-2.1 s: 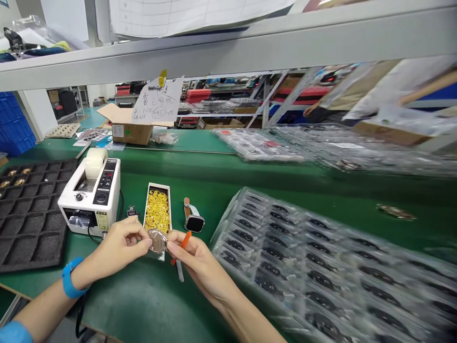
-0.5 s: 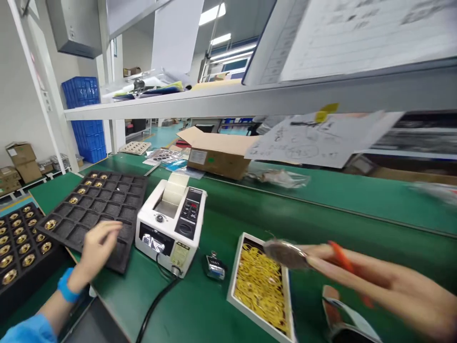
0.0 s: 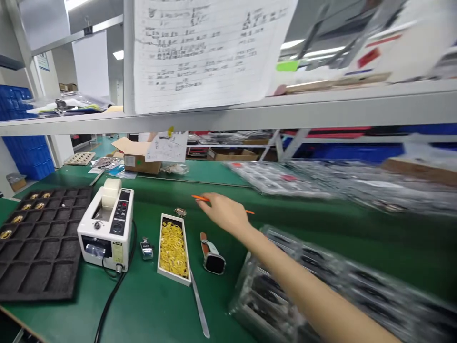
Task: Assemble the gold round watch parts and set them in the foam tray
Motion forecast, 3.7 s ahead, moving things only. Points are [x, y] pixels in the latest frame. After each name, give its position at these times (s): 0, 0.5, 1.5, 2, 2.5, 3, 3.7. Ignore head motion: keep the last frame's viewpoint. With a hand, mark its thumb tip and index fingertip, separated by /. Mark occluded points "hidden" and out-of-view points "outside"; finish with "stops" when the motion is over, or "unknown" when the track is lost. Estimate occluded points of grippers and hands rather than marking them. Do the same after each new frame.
orange plastic pry stick: [223, 205] [242, 269] [221, 315] [195, 310] [247, 306] [212, 308] [204, 301]
gold round watch case: hidden hidden [165, 258] [171, 266] [168, 276] [172, 277] [172, 272]
right hand: [199, 202]/[198, 204] [240, 239]/[222, 264] [202, 303]/[186, 291] [192, 306]/[176, 295] [228, 288]/[208, 284] [185, 288]/[179, 285] [185, 290]/[187, 301]

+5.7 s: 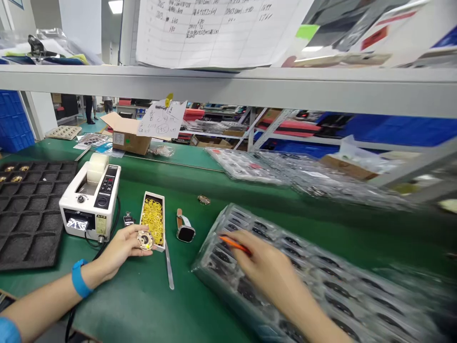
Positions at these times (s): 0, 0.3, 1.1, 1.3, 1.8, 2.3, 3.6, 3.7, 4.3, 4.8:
orange plastic pry stick: [236, 245] [178, 239] [174, 245] [167, 246] [163, 247] [178, 259] [174, 261] stops
left hand: [146, 241]/[150, 228] [157, 249]/[153, 227] [162, 255]/[159, 233] [159, 241]/[156, 234] [149, 241]/[150, 247] [159, 243]/[154, 238] [151, 249]/[156, 240] [151, 249]/[158, 241] stops
right hand: [228, 242]/[218, 243] [158, 235]/[158, 243] [157, 238]/[157, 248] [155, 240]/[155, 247] [155, 240]/[153, 240] [157, 244]/[152, 241] [157, 248]/[149, 243] [158, 250]/[149, 244] [155, 248]/[151, 246] [154, 248]/[149, 245]

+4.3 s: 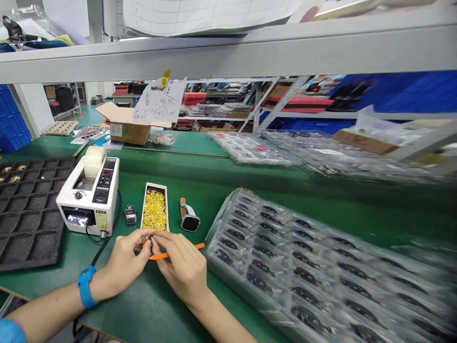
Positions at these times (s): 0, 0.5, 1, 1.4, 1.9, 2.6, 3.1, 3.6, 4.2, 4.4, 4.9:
orange plastic pry stick: [177, 252] [176, 251] [178, 253] [177, 254] [174, 259] [172, 254] [183, 248] [190, 249] [186, 247] [182, 247] [180, 247]
gold round watch case: [146, 239] [145, 240] [147, 240] [147, 238] [147, 238] [143, 241] [148, 235] [160, 230] [160, 232] [158, 232] [155, 235]
left hand: [149, 242]/[159, 233] [150, 242]/[159, 234] [151, 240]/[161, 238] [153, 241]/[152, 244] [151, 239]/[146, 238] [152, 249]/[148, 249] [152, 232]/[151, 244] [110, 236]/[113, 234] [104, 209]/[104, 218] [145, 228]/[139, 237] [152, 232]/[146, 240]
right hand: [158, 241]/[152, 240] [156, 241]/[151, 239] [157, 241]/[153, 240] [157, 241]/[153, 243] [155, 247]/[151, 240] [156, 239]/[163, 257] [160, 229]/[165, 248] [168, 228]/[168, 244] [172, 231]/[166, 240] [170, 233]/[166, 239] [167, 232]/[167, 244]

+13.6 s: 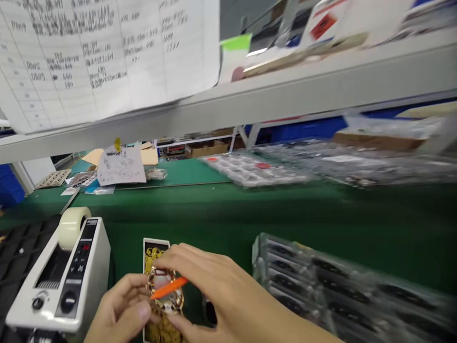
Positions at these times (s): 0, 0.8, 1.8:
orange plastic pry stick: [174, 285] [183, 314] [181, 306]
gold round watch case: [165, 289] [148, 300] [154, 302]
left hand: [153, 300]/[161, 293] [159, 292]/[150, 296] [159, 291]/[153, 308]
right hand: [174, 301]/[154, 277] [150, 310]/[163, 316] [154, 303]/[169, 315]

